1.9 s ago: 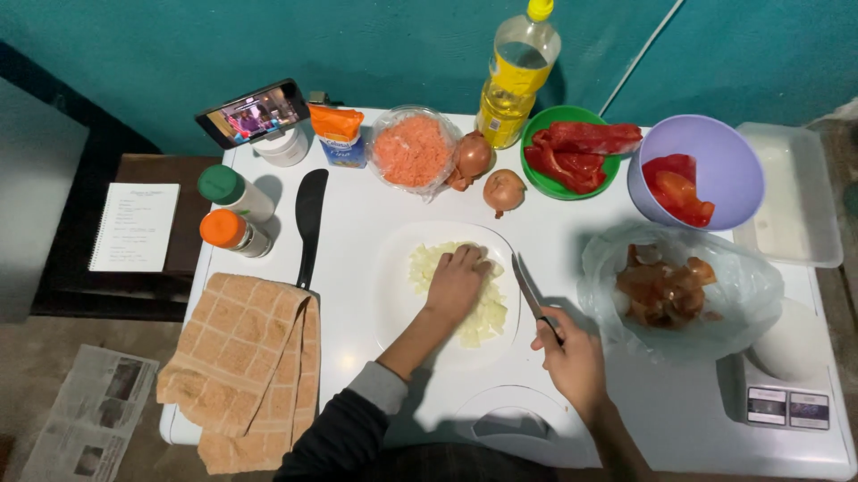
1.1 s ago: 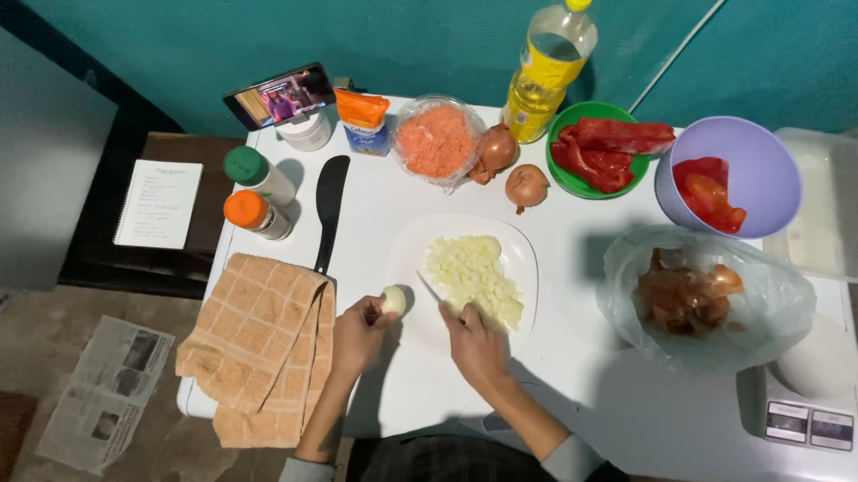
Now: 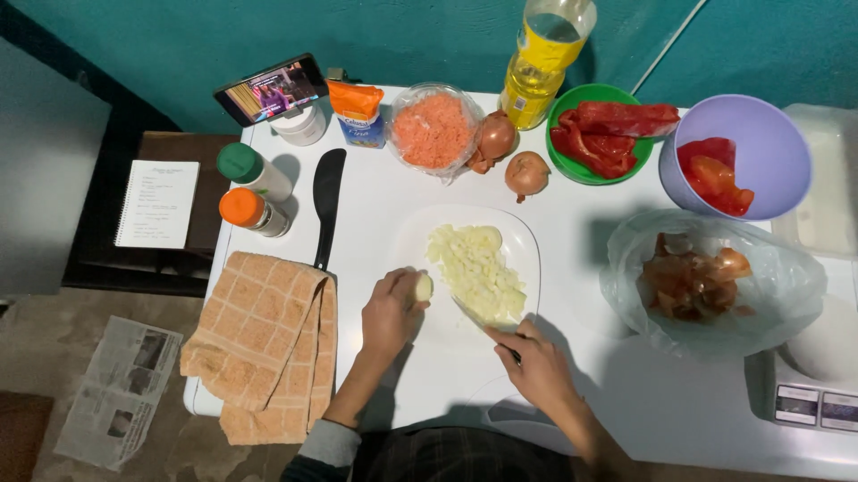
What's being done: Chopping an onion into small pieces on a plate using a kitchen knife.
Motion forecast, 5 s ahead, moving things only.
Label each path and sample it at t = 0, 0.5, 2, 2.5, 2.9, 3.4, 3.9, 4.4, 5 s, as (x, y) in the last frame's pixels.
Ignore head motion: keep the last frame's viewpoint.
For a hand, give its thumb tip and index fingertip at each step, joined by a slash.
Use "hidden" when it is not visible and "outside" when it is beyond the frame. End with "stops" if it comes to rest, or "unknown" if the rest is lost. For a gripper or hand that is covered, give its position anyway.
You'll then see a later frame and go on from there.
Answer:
small black-handled kitchen knife: (485, 328) (458, 300) (449, 306) (439, 296) (454, 310) (438, 296) (439, 295) (441, 300) (462, 320)
left hand: (425, 304)/(413, 275) (448, 302)/(433, 280) (438, 299)/(421, 281) (438, 298)/(419, 284) (438, 299)/(418, 284) (435, 300)/(418, 287) (433, 299)/(420, 284) (435, 300)/(422, 287) (416, 296)/(413, 279)
right hand: (497, 351)/(487, 330) (472, 334)/(463, 310) (464, 337)/(454, 313) (456, 317)/(443, 296) (476, 348)/(465, 325) (460, 324)/(440, 299) (456, 322)/(440, 297) (465, 333)/(447, 308) (486, 354)/(472, 330)

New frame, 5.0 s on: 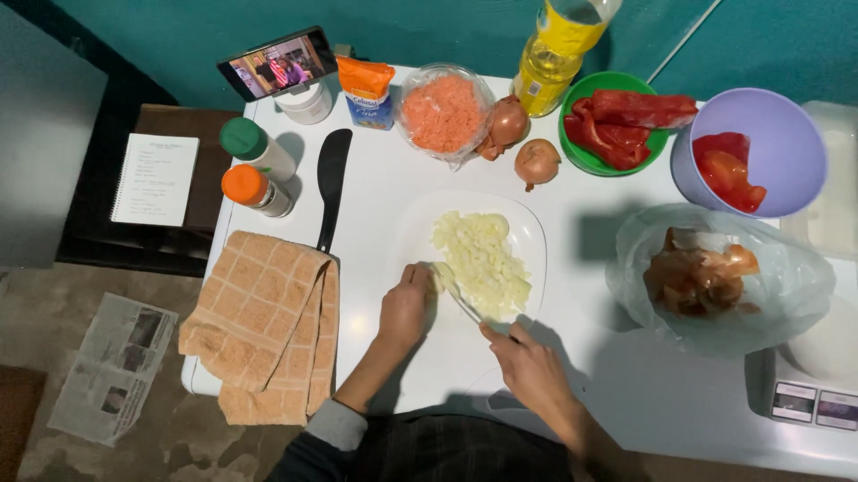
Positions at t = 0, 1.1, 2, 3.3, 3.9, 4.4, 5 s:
small black-handled kitchen knife: (473, 315) (457, 279) (450, 273) (452, 262) (445, 268) (454, 269) (454, 272)
peeled onion piece: (442, 276) (450, 286) (450, 285) (445, 281) (445, 293) stops
left hand: (427, 288)/(425, 271) (442, 295)/(455, 271) (450, 295)/(453, 268) (444, 294)/(443, 273) (446, 303)/(445, 282) (450, 310)/(441, 288) (446, 310)/(436, 294)
right hand: (497, 351)/(483, 325) (458, 309)/(469, 293) (458, 293)/(456, 287) (462, 291)/(466, 280) (462, 294)/(461, 284) (459, 297)/(466, 287) (447, 303)/(455, 294)

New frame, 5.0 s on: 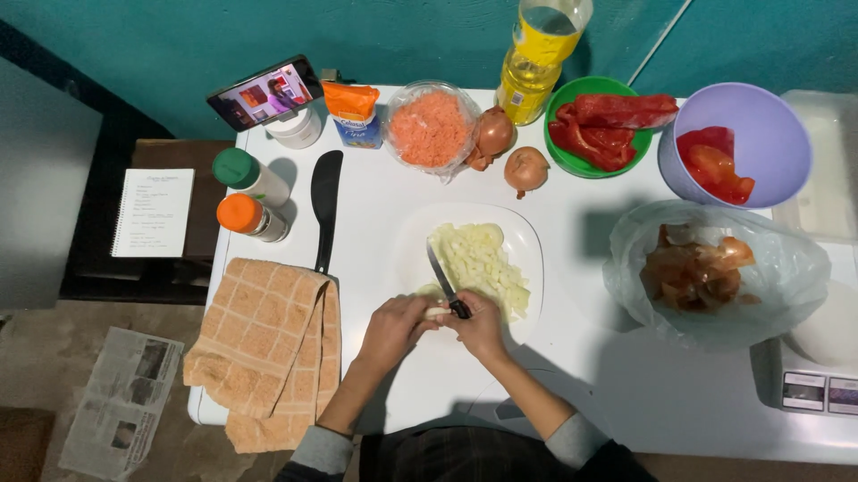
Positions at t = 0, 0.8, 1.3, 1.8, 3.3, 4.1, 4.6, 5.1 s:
small black-handled kitchen knife: (445, 284) (471, 319) (462, 311) (450, 291) (454, 301) (451, 296) (464, 296) (462, 303)
peeled onion piece: (436, 311) (444, 295) (441, 287) (440, 283) (439, 285) (437, 284) (448, 286) (444, 284)
left hand: (437, 322)/(426, 307) (444, 308)/(443, 286) (444, 289)/(436, 281) (437, 287)/(431, 281) (436, 288)/(428, 283) (436, 288)/(430, 283) (455, 291)/(444, 279) (459, 289)/(437, 274)
right hand: (439, 315)/(447, 305) (476, 343)/(475, 323) (469, 340)/(467, 310) (468, 333)/(456, 294) (477, 339)/(459, 302) (479, 336)/(457, 296) (486, 328)/(474, 298) (482, 341)/(472, 306)

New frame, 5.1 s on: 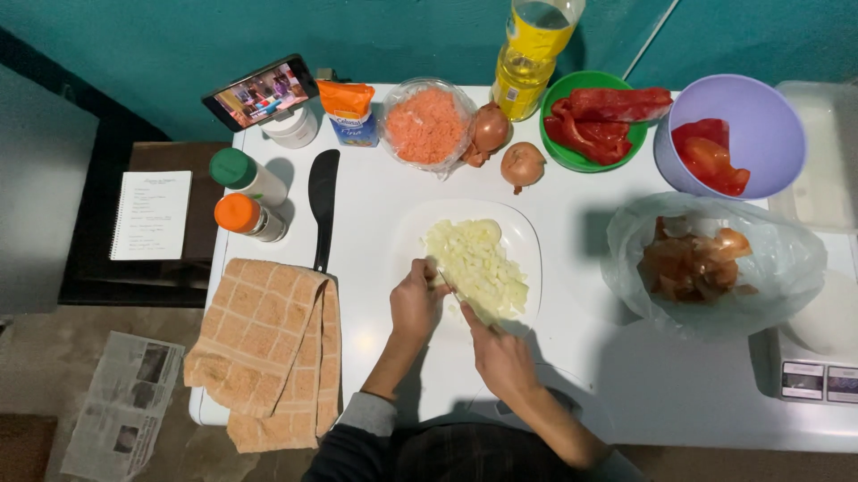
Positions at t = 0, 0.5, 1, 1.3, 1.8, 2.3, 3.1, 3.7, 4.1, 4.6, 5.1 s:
small black-handled kitchen knife: (459, 299) (457, 296) (447, 285) (460, 304) (447, 291) (452, 302) (449, 297) (456, 304) (447, 294) (451, 304) (441, 291)
left hand: (454, 285)/(433, 271) (438, 290)/(437, 278) (439, 288)/(437, 285) (439, 286)/(434, 283) (438, 286)/(433, 285) (438, 285)/(430, 284) (437, 291)/(427, 293) (442, 290)/(425, 291) (448, 292)/(426, 292) (450, 295)/(430, 293) (442, 291)/(433, 292)
right hand: (479, 336)/(468, 301) (478, 332)/(466, 297) (469, 318)/(457, 287) (488, 343)/(471, 306) (475, 328)/(454, 293) (478, 338)/(460, 305) (479, 337)/(460, 304) (485, 339)/(466, 306) (470, 331)/(457, 299) (483, 348)/(460, 311) (473, 329)/(451, 297)

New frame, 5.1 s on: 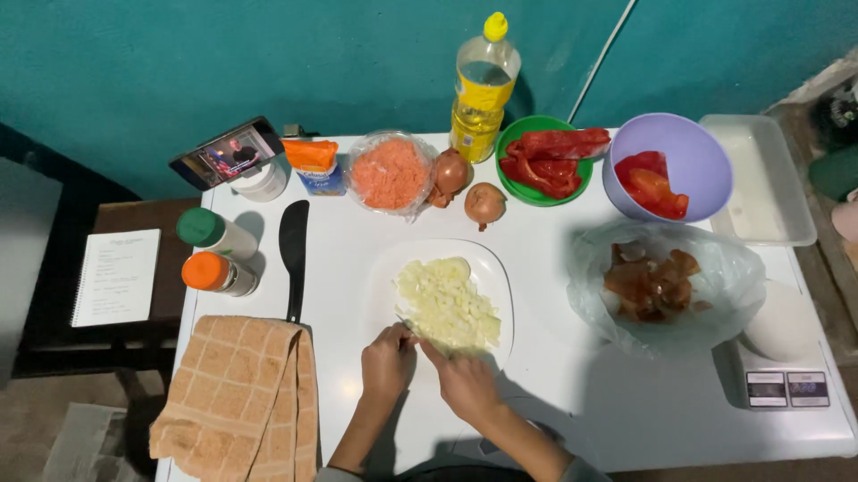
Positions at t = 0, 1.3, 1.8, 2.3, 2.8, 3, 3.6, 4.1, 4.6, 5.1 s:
small black-handled kitchen knife: (416, 336) (418, 341) (435, 316) (471, 339) (476, 336) (496, 331) (516, 342) (472, 345) (473, 323) (438, 335)
peeled onion piece: (459, 268) (459, 268) (459, 268) (459, 268) (459, 268) (459, 268) (455, 257) (385, 329) (419, 335) (422, 333)
left hand: (416, 336)/(407, 338) (407, 339)/(405, 338) (411, 308)/(410, 307) (442, 366)/(470, 332) (447, 359)/(475, 326) (435, 315)/(445, 287) (471, 264)/(451, 246) (400, 336)/(377, 316) (433, 348)/(413, 324) (434, 344)/(409, 325)
right hand: (449, 372)/(425, 341) (451, 374)/(427, 344) (461, 343)/(442, 318) (484, 346)/(468, 327) (492, 359)/(494, 309) (509, 357)/(514, 308) (524, 361)/(524, 345) (493, 360)/(480, 350) (492, 345)/(480, 328) (472, 369)/(446, 338)

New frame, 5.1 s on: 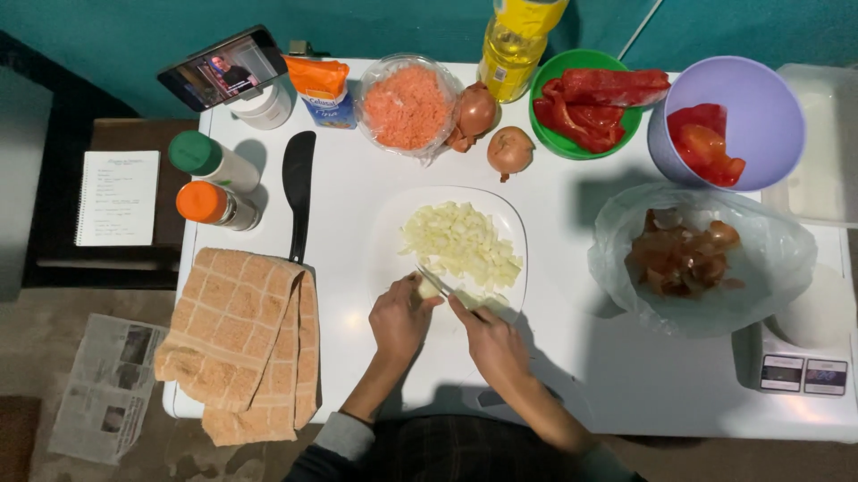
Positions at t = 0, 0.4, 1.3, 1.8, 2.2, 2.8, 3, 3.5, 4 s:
small black-handled kitchen knife: (445, 291) (448, 299) (432, 294) (445, 308) (439, 299) (438, 300) (437, 303) (430, 298) (432, 299)
left hand: (440, 299)/(416, 278) (434, 299)/(414, 281) (428, 299)/(411, 288) (429, 300)/(408, 286) (431, 299)/(410, 284) (437, 302)/(418, 274) (436, 306)/(428, 283) (433, 305)/(432, 290) (430, 305)/(433, 290)
right hand: (477, 329)/(454, 295) (482, 338)/(460, 305) (462, 330)/(439, 294) (479, 351)/(460, 318) (466, 337)/(441, 304) (465, 335)/(442, 300) (467, 338)/(443, 304) (460, 337)/(438, 303) (459, 337)/(438, 302)

